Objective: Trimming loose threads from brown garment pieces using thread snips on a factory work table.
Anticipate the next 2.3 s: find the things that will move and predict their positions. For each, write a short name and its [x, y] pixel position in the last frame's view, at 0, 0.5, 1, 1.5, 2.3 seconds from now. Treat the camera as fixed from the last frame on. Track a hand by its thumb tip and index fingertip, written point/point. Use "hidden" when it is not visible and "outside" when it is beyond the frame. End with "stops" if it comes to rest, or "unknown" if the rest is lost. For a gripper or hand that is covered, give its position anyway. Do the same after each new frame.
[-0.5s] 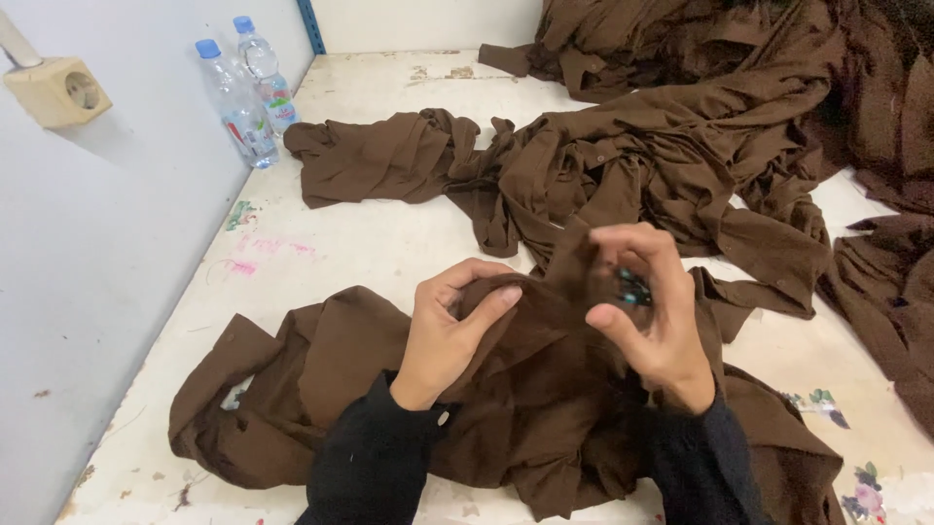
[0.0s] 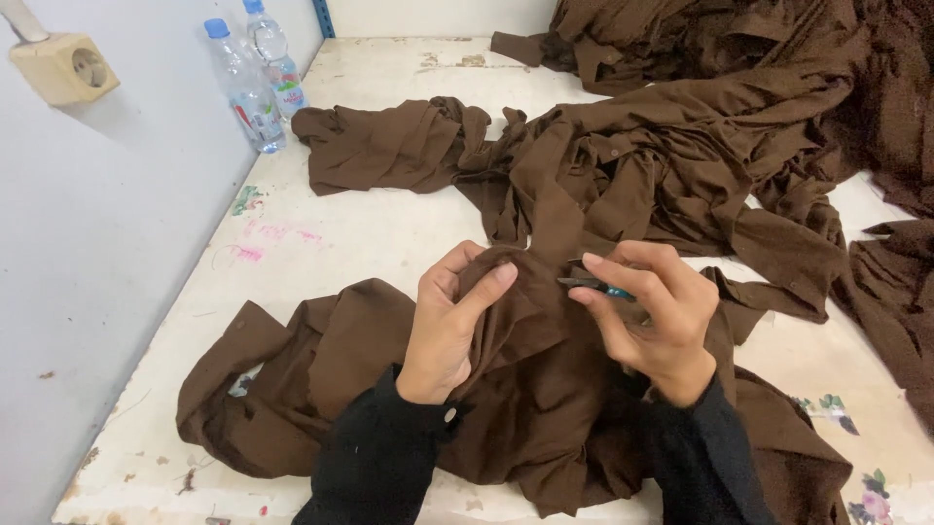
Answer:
teal-handled thread snips: [604, 289] [609, 295] [599, 315] [615, 275] [616, 290]
left hand: [524, 263]/[513, 274] [522, 263]/[514, 267] [548, 290]/[569, 295] [504, 268]/[536, 291] [520, 275]/[543, 298]
right hand: [573, 281]/[587, 256] [570, 272]/[571, 262] [568, 264]/[561, 274] [581, 282]/[590, 243] [561, 306]/[588, 259]

